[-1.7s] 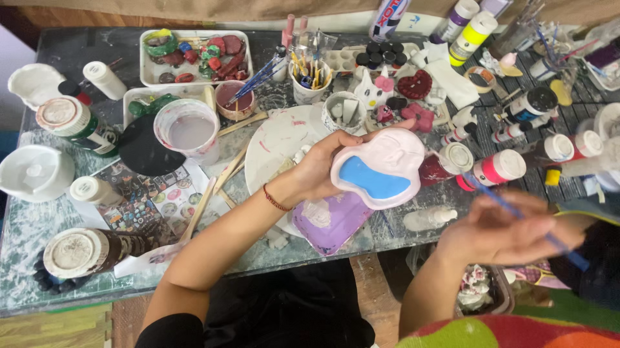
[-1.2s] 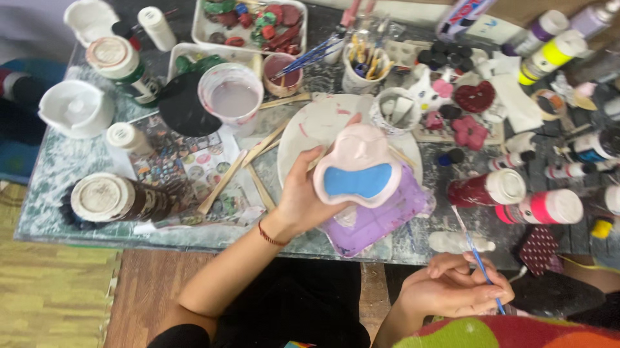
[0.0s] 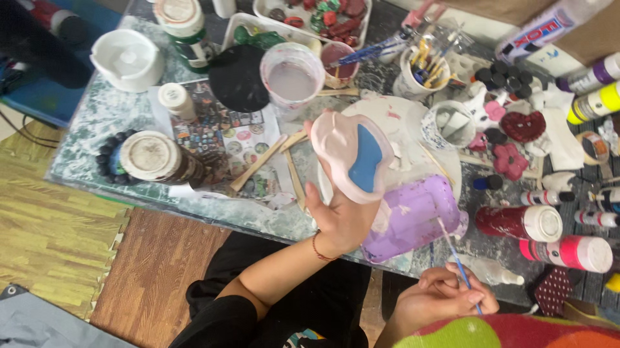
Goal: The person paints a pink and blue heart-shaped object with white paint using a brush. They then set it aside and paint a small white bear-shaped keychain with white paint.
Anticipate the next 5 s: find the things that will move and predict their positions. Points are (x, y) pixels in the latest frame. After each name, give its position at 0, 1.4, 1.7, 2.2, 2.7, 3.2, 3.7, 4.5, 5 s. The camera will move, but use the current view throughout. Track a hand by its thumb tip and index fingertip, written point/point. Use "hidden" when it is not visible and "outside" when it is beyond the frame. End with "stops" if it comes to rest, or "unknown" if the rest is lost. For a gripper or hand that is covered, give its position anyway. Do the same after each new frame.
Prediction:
pink and blue clay dish: (352, 156) (356, 173) (359, 181) (365, 202) (375, 209) (349, 168) (335, 162) stops
thin blue paintbrush: (460, 268) (439, 270) (432, 265) (454, 260) (481, 268) (480, 294) (428, 259) (415, 245) (381, 268)
left hand: (301, 185)/(313, 124) (285, 178)/(356, 140) (284, 181)/(345, 137) (291, 183)/(332, 135) (327, 185)/(387, 172) (313, 166)/(350, 144) (291, 170)/(340, 139) (285, 174)/(329, 135) (283, 178)/(331, 138)
right hand: (480, 300)/(463, 282) (440, 268)/(432, 237) (435, 272)/(436, 239) (464, 268)/(462, 249) (491, 271)/(489, 244) (484, 299)/(481, 273) (427, 252)/(424, 244) (419, 244)/(409, 239) (392, 290)/(401, 271)

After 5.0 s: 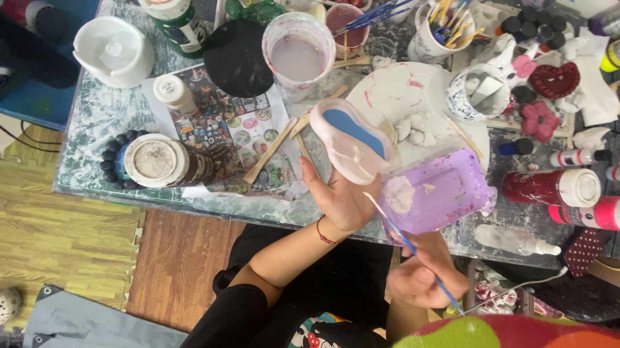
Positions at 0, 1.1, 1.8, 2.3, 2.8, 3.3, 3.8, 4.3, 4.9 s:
pink and blue clay dish: (352, 140) (362, 144) (359, 142) (359, 143) (351, 141) (339, 139) (338, 141) (338, 143) (343, 145)
thin blue paintbrush: (412, 249) (417, 245) (401, 247) (390, 248) (393, 248) (403, 244) (382, 250) (398, 247) (381, 251)
left hand: (297, 160)/(346, 111) (293, 143)/(357, 108) (291, 144)/(357, 109) (292, 145)/(354, 108) (290, 155)/(350, 112) (287, 164)/(340, 117) (286, 169)/(344, 122) (290, 176)/(345, 128) (291, 171)/(342, 120)
right hand: (425, 270)/(434, 252) (427, 255)/(432, 241) (411, 261)/(416, 247) (402, 262)/(403, 249) (400, 256)/(406, 244) (415, 256)/(416, 245) (394, 264)/(398, 252) (410, 259)/(411, 246) (390, 265)/(394, 253)

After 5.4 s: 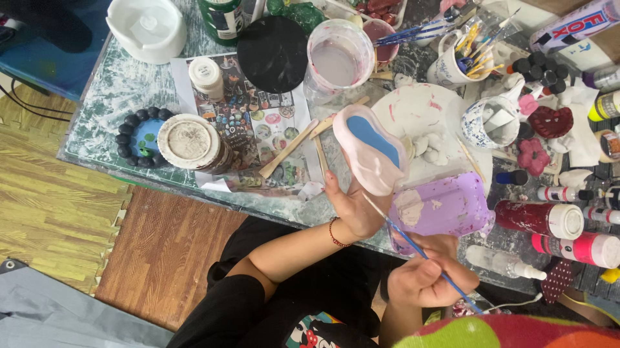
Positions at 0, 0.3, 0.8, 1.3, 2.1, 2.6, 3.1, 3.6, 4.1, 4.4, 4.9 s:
pink and blue clay dish: (370, 149) (369, 147) (376, 147) (399, 153) (414, 160) (416, 161) (416, 161) (417, 160) (417, 161) (418, 162) (408, 151)
thin blue paintbrush: (422, 253) (417, 255) (435, 254) (473, 209) (478, 148) (490, 158) (491, 171) (491, 172) (492, 154) (480, 138) (424, 227)
left hand: (322, 170)/(364, 126) (322, 169)/(362, 122) (327, 163)/(368, 122) (348, 149)/(388, 113) (371, 147)/(410, 118) (372, 147)/(412, 119) (372, 146)/(414, 119) (373, 146)/(414, 119) (374, 146)/(415, 119) (376, 146)/(417, 119) (359, 136)/(402, 114)
right hand: (435, 263)/(444, 255) (439, 269)/(441, 264) (453, 265)/(462, 256) (445, 190)/(448, 197) (456, 144)/(461, 145) (466, 158)/(471, 147) (471, 168)/(466, 157) (473, 168)/(473, 155) (473, 142)/(474, 141) (454, 129)/(449, 132) (441, 236)/(438, 244)

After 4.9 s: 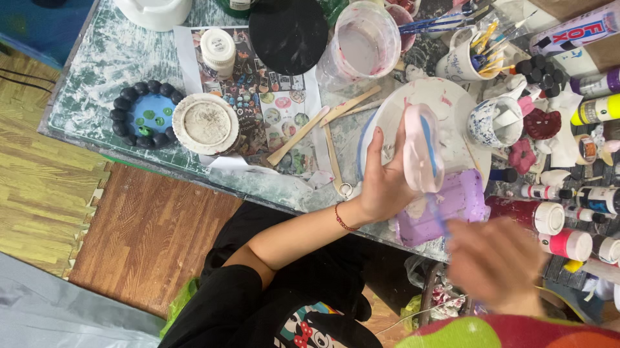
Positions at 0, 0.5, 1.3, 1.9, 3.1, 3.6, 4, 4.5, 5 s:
pink and blue clay dish: (422, 149) (418, 149) (418, 148) (407, 147) (410, 148) (416, 155) (419, 155) (423, 157) (425, 158)
thin blue paintbrush: (442, 224) (427, 250) (436, 250) (417, 253) (406, 249) (476, 140) (446, 88) (439, 91) (460, 74)
left hand: (377, 131)/(416, 111) (373, 130)/(410, 111) (376, 138)/(404, 107) (370, 152)/(390, 105) (372, 152)/(395, 106) (381, 153)/(406, 112) (384, 153)/(411, 111) (386, 155)/(412, 114) (391, 155)/(418, 115)
right hand: (459, 234)/(454, 241) (430, 256)/(434, 256) (432, 262)/(450, 259) (412, 273)/(419, 269) (407, 250)/(410, 260) (487, 118)/(478, 133) (427, 85)/(446, 86) (427, 90)/(442, 87) (442, 77)/(456, 74)

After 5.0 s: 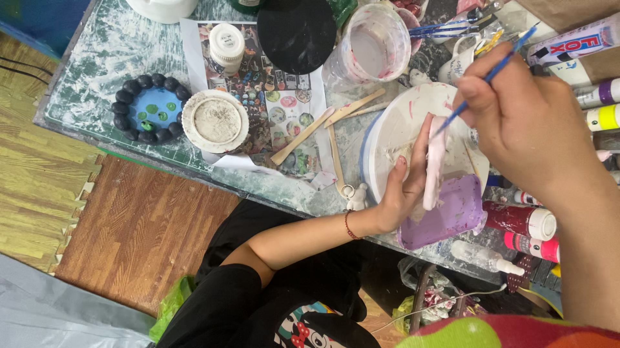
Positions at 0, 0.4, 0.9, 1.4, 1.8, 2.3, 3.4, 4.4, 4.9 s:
pink and blue clay dish: (435, 163) (437, 163) (437, 166) (448, 207) (460, 211) (448, 215) (441, 244) (438, 255) (435, 263)
thin blue paintbrush: (482, 82) (481, 98) (616, 234) (486, 285) (489, 289) (489, 292) (484, 296) (501, 296) (510, 283)
left hand: (403, 159)/(429, 120) (404, 159)/(431, 123) (382, 136)/(450, 141) (392, 142)/(466, 167) (405, 149)/(472, 182) (401, 165)/(468, 170) (418, 219)/(468, 223) (394, 228)/(432, 228) (391, 235)/(424, 239)
right hand: (465, 83)/(477, 82) (464, 91)/(474, 91) (600, 261)/(587, 220) (414, 255)/(493, 265) (416, 251)/(496, 265) (426, 258)/(482, 267) (481, 283)/(472, 282) (465, 273)/(492, 287) (450, 269)/(493, 277)

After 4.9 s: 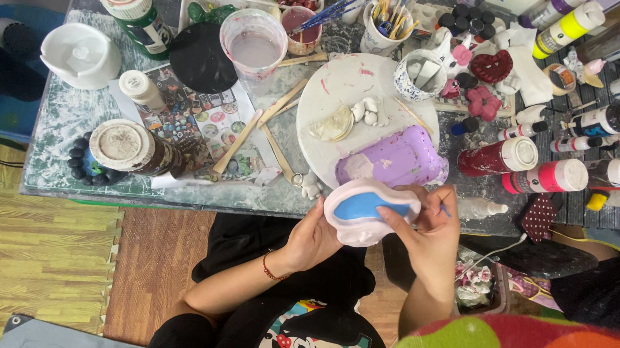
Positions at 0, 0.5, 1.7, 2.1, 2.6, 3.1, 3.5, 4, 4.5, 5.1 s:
pink and blue clay dish: (370, 212) (374, 230) (398, 245) (457, 181) (431, 174) (422, 177) (403, 211) (393, 237) (385, 240) (384, 243)
thin blue paintbrush: (444, 208) (458, 233) (524, 308) (586, 226) (567, 189) (542, 191) (517, 233) (500, 304) (481, 319) (425, 319)
left hand: (321, 197)/(360, 193) (316, 207)/(351, 175) (339, 220)/(370, 243) (317, 195)/(339, 236) (343, 233)/(362, 256) (341, 250)/(381, 239) (339, 215)/(383, 237) (355, 241)/(375, 246) (353, 248)/(371, 244) (352, 264)/(364, 260)
right hand: (384, 212)/(426, 207) (392, 233)/(441, 233) (435, 287)/(412, 272) (482, 192)/(548, 203) (454, 183)/(527, 179) (445, 183)/(510, 183) (418, 243)/(470, 251) (426, 305)/(403, 265) (406, 265)/(393, 264) (421, 257)/(394, 277)

